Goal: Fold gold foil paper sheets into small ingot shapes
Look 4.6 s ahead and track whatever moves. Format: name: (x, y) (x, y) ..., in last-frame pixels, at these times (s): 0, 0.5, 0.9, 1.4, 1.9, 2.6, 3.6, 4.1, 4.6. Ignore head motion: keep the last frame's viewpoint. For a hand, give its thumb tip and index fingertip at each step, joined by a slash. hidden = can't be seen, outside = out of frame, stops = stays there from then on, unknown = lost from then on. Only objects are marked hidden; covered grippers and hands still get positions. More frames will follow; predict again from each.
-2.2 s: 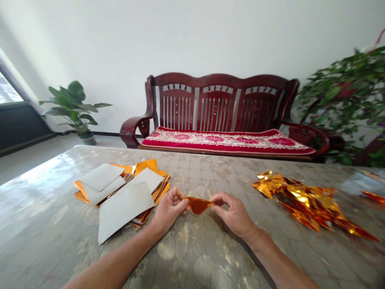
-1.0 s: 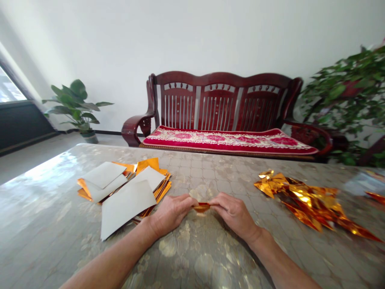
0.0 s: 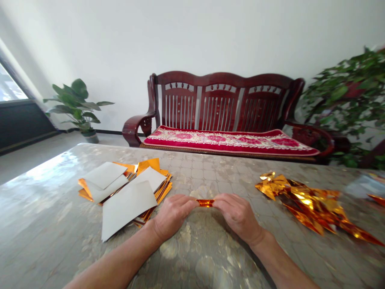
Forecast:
right hand: (217, 204)/(213, 207) (212, 209)/(208, 210) (212, 208)/(205, 208) (210, 211)/(203, 210) (211, 209)/(204, 208) (208, 211)/(202, 210) (206, 205)/(200, 199) (207, 206)/(199, 204) (205, 208)/(196, 204)

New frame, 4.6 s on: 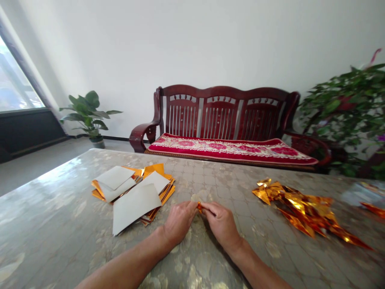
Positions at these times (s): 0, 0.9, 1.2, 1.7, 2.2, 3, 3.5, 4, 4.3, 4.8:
left hand: (196, 208)/(196, 213) (200, 214)/(199, 220) (197, 207)/(199, 213) (198, 207)/(198, 214) (196, 204)/(196, 208) (194, 205)/(199, 206) (194, 204)/(197, 208) (195, 203)/(197, 207) (199, 208)/(200, 213) (202, 210)/(203, 215)
right hand: (205, 209)/(197, 205) (207, 211)/(199, 212) (205, 207)/(198, 204) (205, 207)/(197, 202) (208, 206)/(202, 198) (211, 208)/(201, 204) (211, 207)/(202, 207) (210, 206)/(206, 207) (208, 201)/(207, 203) (207, 203)/(205, 207)

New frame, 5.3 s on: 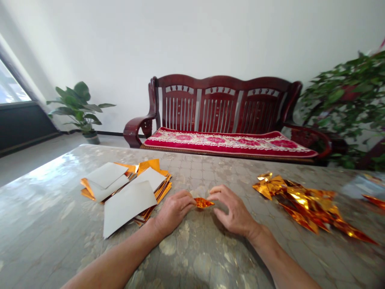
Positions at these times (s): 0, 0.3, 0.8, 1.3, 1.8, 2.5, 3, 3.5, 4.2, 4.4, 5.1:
left hand: (195, 204)/(198, 207) (195, 203)/(198, 206) (197, 206)/(201, 207) (198, 206)/(202, 208) (199, 206)/(200, 211) (200, 207)/(199, 215) (199, 208)/(197, 216) (196, 206)/(198, 207) (195, 204)/(200, 206) (197, 205)/(201, 208) (194, 203)/(200, 196)
right hand: (219, 208)/(209, 201) (208, 206)/(201, 204) (207, 206)/(203, 205) (206, 206)/(202, 209) (206, 207)/(203, 210) (206, 208)/(204, 213) (206, 208)/(204, 215) (205, 206)/(202, 211) (203, 208)/(197, 208) (204, 210)/(197, 209) (206, 204)/(201, 193)

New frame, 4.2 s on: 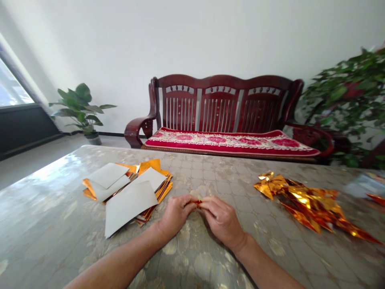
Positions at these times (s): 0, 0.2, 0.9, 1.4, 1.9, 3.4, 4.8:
left hand: (195, 204)/(201, 205) (197, 205)/(201, 207) (194, 203)/(201, 196) (194, 203)/(196, 204) (196, 205)/(194, 210) (193, 199)/(191, 207) (189, 202)/(195, 207)
right hand: (204, 207)/(197, 207) (204, 209)/(198, 209) (207, 204)/(201, 193) (207, 204)/(201, 201) (205, 205)/(199, 204) (209, 203)/(203, 197) (209, 205)/(205, 210)

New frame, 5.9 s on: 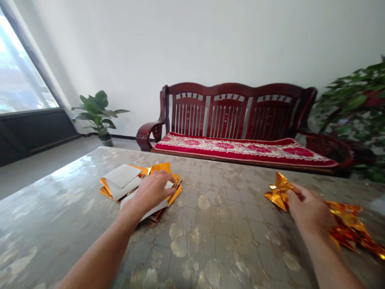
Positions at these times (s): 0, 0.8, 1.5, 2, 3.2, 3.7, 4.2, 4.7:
white-backed gold foil sheet: (168, 185) (163, 183) (187, 187) (213, 199) (214, 196) (218, 194) (215, 197) (222, 195)
white-backed gold foil sheet: hidden hidden hidden hidden hidden (230, 192) (200, 188) (204, 189)
left hand: (175, 187)/(175, 183) (159, 206)/(165, 195) (186, 190)/(191, 191) (201, 213)/(213, 212) (206, 207)/(208, 213) (203, 211)/(203, 198) (199, 206)/(203, 196) (197, 192)/(201, 192)
right hand: (292, 190)/(292, 185) (260, 194)/(251, 190) (244, 201)/(236, 196) (226, 216)/(216, 207) (223, 212)/(221, 215) (224, 209)/(225, 211) (222, 213)/(223, 216) (234, 199)/(233, 206)

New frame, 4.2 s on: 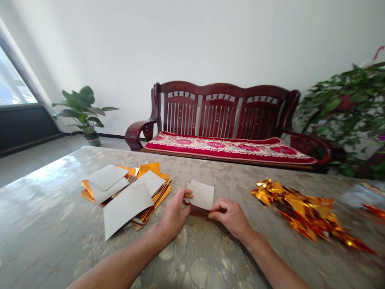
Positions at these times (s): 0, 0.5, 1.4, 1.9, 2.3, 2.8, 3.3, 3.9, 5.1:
white-backed gold foil sheet: (189, 188) (192, 188) (137, 187) stops
left hand: (187, 206)/(191, 196) (185, 192)/(189, 192) (111, 203)/(121, 204) (185, 215)/(194, 206) (195, 206)/(195, 212) (193, 204)/(191, 209) (193, 202)/(188, 207) (193, 202)/(188, 206) (192, 202)/(194, 196)
right hand: (210, 212)/(211, 215) (222, 197)/(221, 204) (215, 206)/(212, 209) (214, 207)/(210, 210) (212, 208)/(209, 212) (212, 204)/(213, 211) (213, 204)/(214, 210) (212, 203)/(214, 208) (211, 203)/(213, 205)

